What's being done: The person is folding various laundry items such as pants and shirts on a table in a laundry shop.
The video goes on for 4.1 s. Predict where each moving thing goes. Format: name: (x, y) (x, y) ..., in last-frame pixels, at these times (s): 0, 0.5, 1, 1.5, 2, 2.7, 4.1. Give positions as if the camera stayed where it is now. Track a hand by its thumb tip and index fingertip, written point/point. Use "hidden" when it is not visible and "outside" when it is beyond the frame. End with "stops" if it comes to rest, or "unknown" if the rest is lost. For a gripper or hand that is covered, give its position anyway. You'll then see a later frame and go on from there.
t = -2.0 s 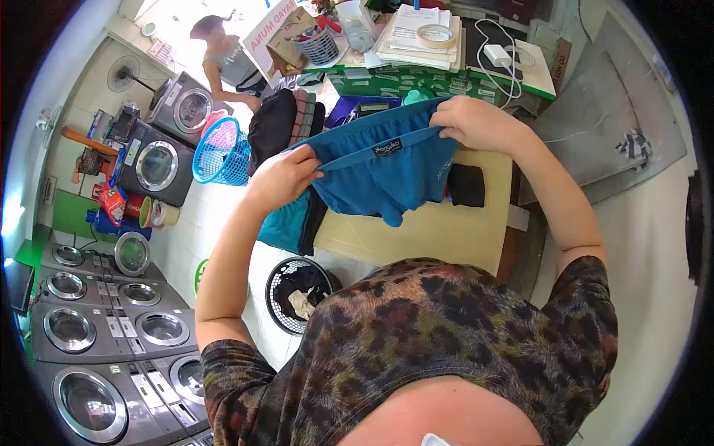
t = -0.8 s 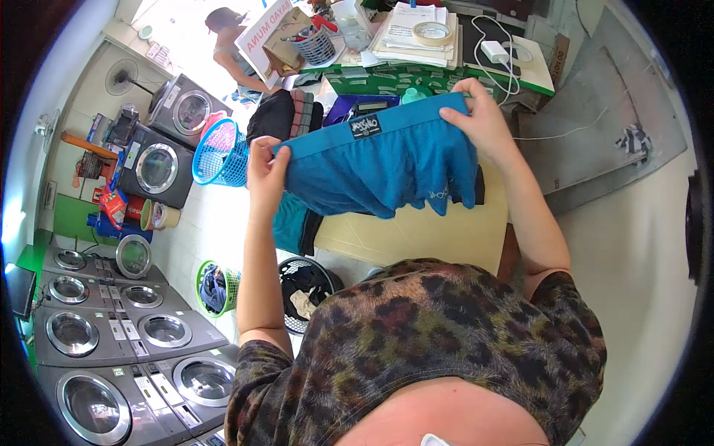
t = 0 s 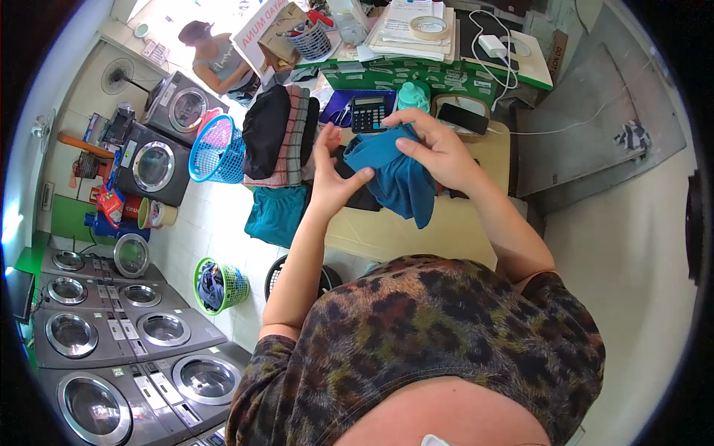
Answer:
blue boxer briefs: (395, 173) (394, 184) (399, 196) (409, 232) (410, 232) (420, 157) (418, 156)
left hand: (368, 169)/(342, 133) (382, 191)/(381, 166) (384, 216)/(382, 203) (398, 255)/(397, 245) (404, 238)/(387, 234) (400, 165)/(386, 150) (325, 271)/(327, 276)
right hand: (398, 142)/(393, 127) (417, 159)/(412, 139) (427, 198)/(421, 187) (429, 247)/(429, 236) (427, 233)/(438, 222) (445, 172)/(451, 171) (348, 239)/(343, 234)

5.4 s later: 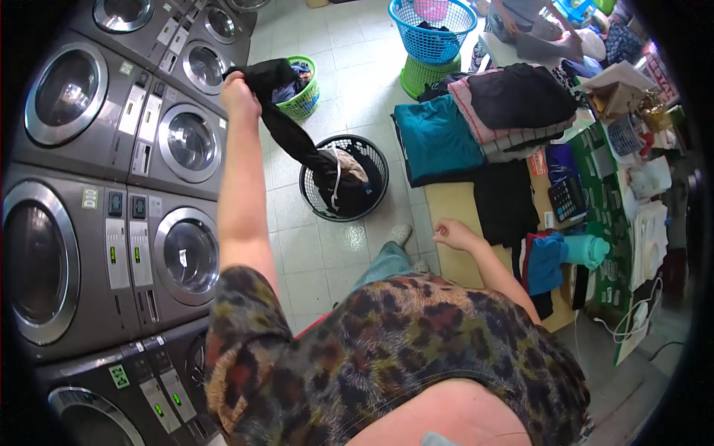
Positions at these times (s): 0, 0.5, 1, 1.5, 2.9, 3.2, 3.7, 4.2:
black drawstring pants: (296, 139) (304, 130) (378, 101) (469, 197) (451, 247) (451, 245) (464, 242) (522, 274)
left hand: (241, 76)/(241, 70) (171, 32)/(157, 37) (173, 148)/(200, 127) (289, 164)/(283, 153) unknown
right hand: (434, 244)/(438, 235) (437, 250)/(439, 233) (407, 218)/(417, 184) (556, 205)/(528, 188) (495, 285)/(520, 257) (486, 281)/(505, 260) (514, 275)/(530, 263) (579, 283)/(593, 266)

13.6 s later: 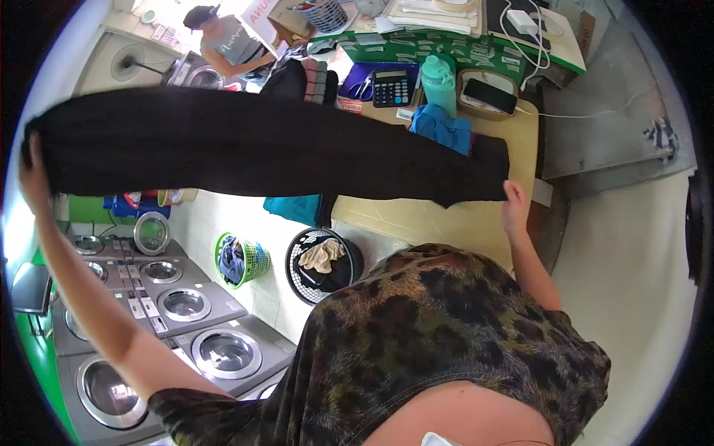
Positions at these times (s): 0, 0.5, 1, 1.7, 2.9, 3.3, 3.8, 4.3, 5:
black drawstring pants: (273, 147) (364, 204) (400, 210) (390, 205) (390, 206) (392, 206) (393, 206) (389, 205) (422, 213)
left hand: (35, 140)/(31, 140) (209, 170)/(207, 168) (277, 159)/(273, 162) (272, 170)/(266, 174) (258, 167)/(257, 177) (257, 170)/(257, 177) (258, 169)/(254, 177) (260, 169)/(256, 175) (292, 172)/(290, 177)
right hand: (508, 183)/(505, 184) (566, 213)/(565, 218) (532, 203)/(540, 206) (516, 243)/(531, 247) (508, 245)/(516, 248) (501, 250)/(510, 251) (506, 236)/(503, 235) (517, 241)/(529, 224) (561, 246)/(571, 222)

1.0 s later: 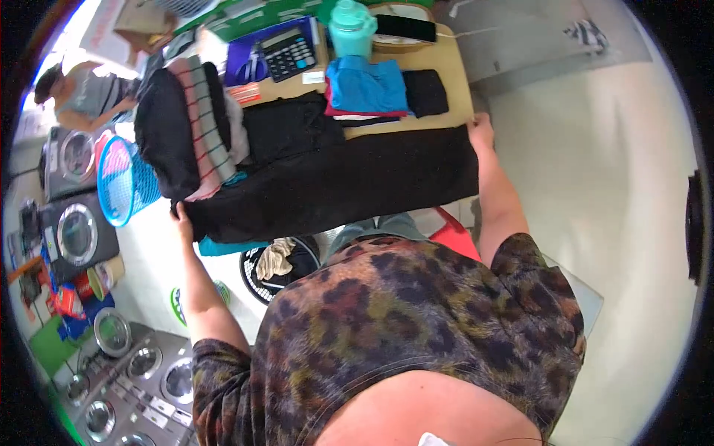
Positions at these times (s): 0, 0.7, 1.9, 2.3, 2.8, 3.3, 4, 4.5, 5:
black drawstring pants: (340, 184) (328, 185) (332, 186) (333, 186) (335, 186) (333, 188) (379, 182) (367, 178) (356, 182)
left hand: (179, 201)/(176, 206) (181, 217)/(177, 224) (167, 226)/(172, 236) (168, 230)/(172, 237) (169, 229)/(170, 239) (171, 228)/(170, 236) (209, 213)/(209, 218) (265, 191)/(251, 189) (340, 195)/(331, 192)
right hand: (468, 118)/(476, 118) (466, 161)/(482, 159) (461, 167)/(467, 165) (454, 174)/(461, 169) (456, 159)/(451, 159) (469, 160)/(475, 140) (517, 151)/(519, 127) (458, 175)/(453, 133) (403, 208)/(395, 192)

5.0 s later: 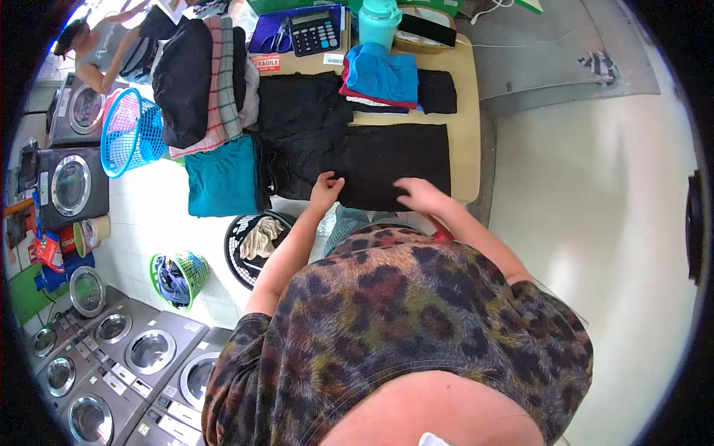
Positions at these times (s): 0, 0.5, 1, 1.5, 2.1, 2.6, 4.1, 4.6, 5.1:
black drawstring pants: (359, 167) (365, 168) (368, 170) (368, 170) (365, 170) (364, 167) (333, 175) (341, 169) (359, 167)
left hand: (342, 178)/(333, 175) (347, 158)/(330, 156) (344, 152)/(333, 151) (337, 146)/(321, 143) (422, 198)/(415, 196) (423, 190)/(416, 197) (334, 212)/(344, 202) (358, 194)/(355, 197) (379, 200)/(386, 197)
right hand: (400, 199)/(395, 183) (441, 157)/(444, 142) (434, 140)/(436, 130) (433, 133)/(441, 123) (431, 135)/(440, 134) (438, 131)/(442, 136) (350, 133)/(349, 111) (375, 135)/(385, 121) (405, 137)/(408, 128)

